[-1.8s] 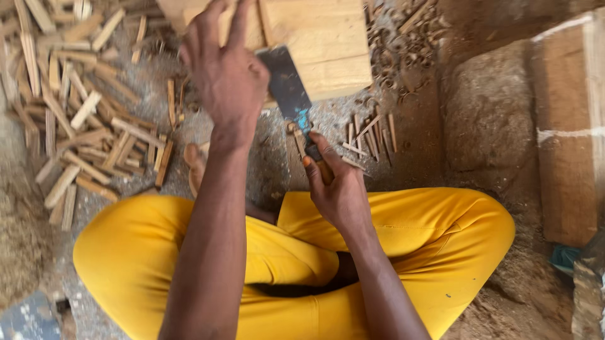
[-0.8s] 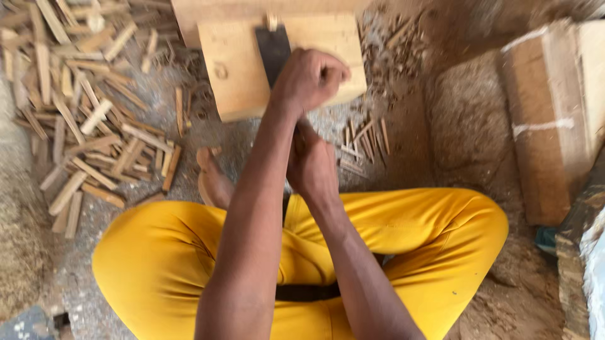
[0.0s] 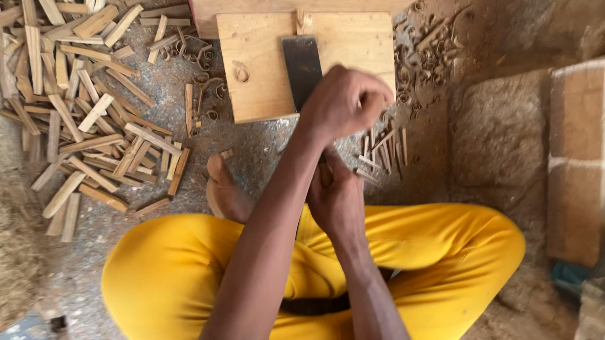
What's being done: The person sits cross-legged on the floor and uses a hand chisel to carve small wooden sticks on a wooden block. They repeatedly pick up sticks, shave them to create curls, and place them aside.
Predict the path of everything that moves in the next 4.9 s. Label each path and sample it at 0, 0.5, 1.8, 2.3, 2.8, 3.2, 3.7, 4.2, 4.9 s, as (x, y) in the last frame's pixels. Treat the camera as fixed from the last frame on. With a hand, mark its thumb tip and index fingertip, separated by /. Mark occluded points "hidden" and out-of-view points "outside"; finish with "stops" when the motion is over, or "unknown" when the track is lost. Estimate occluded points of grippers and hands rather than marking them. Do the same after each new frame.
wide flat chisel with wooden handle: (310, 106) (312, 98) (355, 130) (356, 130) (352, 134) (352, 134) (343, 144) (328, 145) (327, 144)
thin carved wooden stick: (301, 26) hidden (288, 45) (291, 45) (293, 47) stops
left hand: (369, 95)/(379, 104) (363, 90)/(371, 104) (303, 86)/(298, 64) (297, 89)/(293, 71) (285, 77)/(295, 70) (287, 78)/(296, 64) (271, 87)/(292, 65) (279, 81)/(295, 63) (278, 82)/(294, 66)
right hand: (313, 160)/(321, 136) (313, 153)/(314, 146) (351, 174)/(363, 148) (350, 177)/(363, 148) (351, 180)/(360, 153) (352, 184)/(361, 154) (343, 192)/(353, 164) (331, 197)/(339, 168) (330, 194)/(336, 164)

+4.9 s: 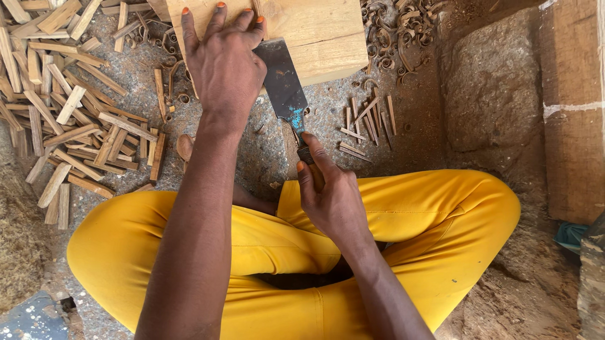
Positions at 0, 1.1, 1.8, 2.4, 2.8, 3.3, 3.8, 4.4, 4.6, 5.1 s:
wide flat chisel with wooden handle: (294, 112) (273, 63) (333, 105) (330, 104) (331, 103) (331, 104) (317, 108) (305, 112) (299, 113) (294, 113)
thin carved wooden stick: (260, 15) hidden (262, 20) (252, 14) (245, 11) (253, 13) (255, 16) stops
left hand: (247, 51)/(261, 31) (268, 89)/(281, 65) (270, 62)/(260, 24) (268, 57)/(255, 26) (264, 56)/(254, 28) (264, 53)/(258, 40) (250, 52)/(257, 32) (244, 65)/(254, 27) stops
right hand: (302, 166)/(306, 134) (284, 119)/(287, 87) (332, 153)/(343, 129) (330, 151)/(340, 128) (329, 150)/(338, 127) (327, 155)/(340, 123) (321, 161)/(329, 132) (313, 165)/(318, 136) (308, 166)/(313, 136) (305, 168)/(307, 139)

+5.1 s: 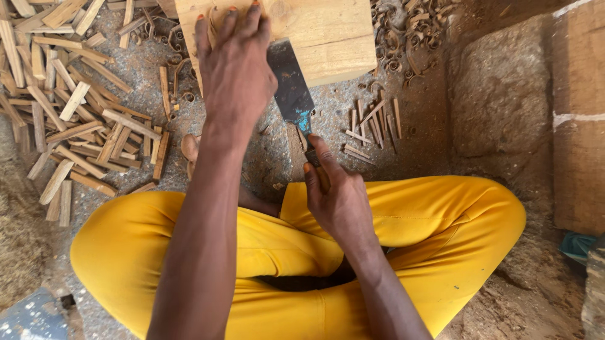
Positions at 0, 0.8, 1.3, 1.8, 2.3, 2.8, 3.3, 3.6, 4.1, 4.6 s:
wide flat chisel with wooden handle: (301, 112) (288, 59) (328, 109) (322, 112) (316, 119) (304, 121) (304, 119) stops
left hand: (255, 62)/(266, 20) (267, 60)/(269, 30) (267, 55)/(264, 32) (261, 53)/(264, 34) (252, 57)/(268, 32) (257, 56)/(266, 31) stops
right hand: (310, 168)/(312, 139) (291, 121)/(300, 88) (332, 166)/(341, 141) (327, 168)/(335, 140) (322, 174)/(329, 144) (311, 174)/(319, 143) (312, 173)/(319, 141) (313, 174)/(319, 141) (312, 172)/(319, 141) (316, 169)/(321, 145)

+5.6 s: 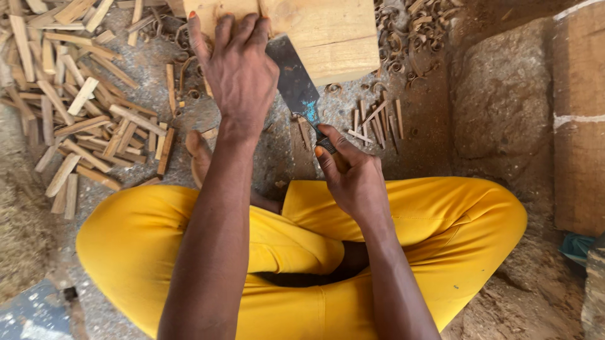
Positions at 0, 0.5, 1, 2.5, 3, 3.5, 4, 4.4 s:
wide flat chisel with wooden handle: (308, 107) (293, 99) (270, 43) (304, 108) (302, 108) (289, 83) (277, 50) (315, 67)
left hand: (251, 43)/(261, 22) (343, 89)/(367, 89) (313, 26)/(338, 20) (251, 61)/(265, 25) (248, 62)/(263, 25) (273, 108)/(291, 70) (252, 64)/(277, 30) (256, 50)/(255, 21)
right hand: (319, 153)/(324, 128) (300, 152)/(309, 125) (281, 105)/(288, 93) (316, 161)/(322, 134) (313, 158)/(319, 132) (299, 139)/(299, 109) (284, 110)/(291, 83) (317, 122)/(325, 96)

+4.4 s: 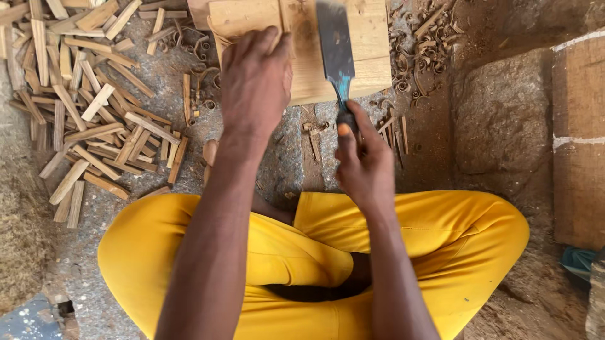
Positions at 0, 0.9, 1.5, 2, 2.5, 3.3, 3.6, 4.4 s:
wide flat chisel with wooden handle: (340, 78) (344, 115) (335, 116) (326, 114) (321, 113) (305, 66) (352, 74) (347, 107)
thin carved wooden stick: (285, 23) (288, 24) (293, 27) (294, 25) (295, 23) (295, 23) (295, 23) (299, 18)
left hand: (281, 60)/(283, 33) (282, 61)/(289, 42) (271, 59)/(292, 40) (280, 63)/(293, 38) (319, 105)/(319, 83) (301, 63)/(310, 30) (297, 49)/(297, 26) (283, 59)/(307, 33)
right hand: (340, 130)/(346, 106) (341, 164)/(352, 138) (337, 167)/(346, 140) (333, 165)/(338, 138) (327, 166)/(337, 133) (309, 118)/(317, 91) (346, 129)/(353, 103) (348, 152)/(357, 130)

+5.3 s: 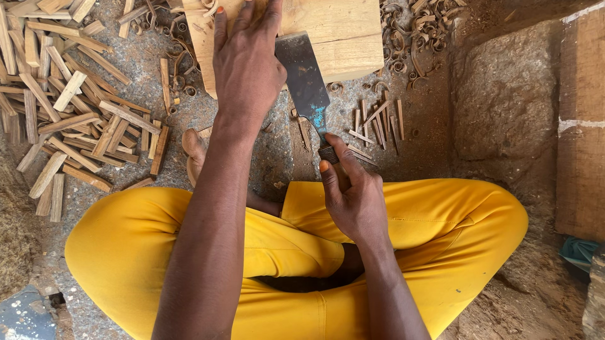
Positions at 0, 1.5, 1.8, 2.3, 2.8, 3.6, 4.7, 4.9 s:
wide flat chisel with wooden handle: (315, 109) (290, 57) (348, 111) (334, 121) (409, 111) (379, 114) (339, 113) (339, 113)
thin carved wooden stick: (276, 11) hidden (264, 14) (283, 42) (356, 92) hidden hidden hidden
left hand: (266, 55)/outside (271, 47)/(271, 1) (270, 52)/(281, 27) (275, 25)/outside (345, 76)/(336, 49) outside (117, 99)/(116, 103) (124, 110)/(126, 107)
right hand: (322, 164)/(331, 137) (296, 110)/(303, 76) (347, 167)/(355, 138) (336, 170)/(345, 144) (403, 156)/(408, 131) (374, 164)/(380, 134) (338, 163)/(345, 137) (337, 163)/(345, 137)

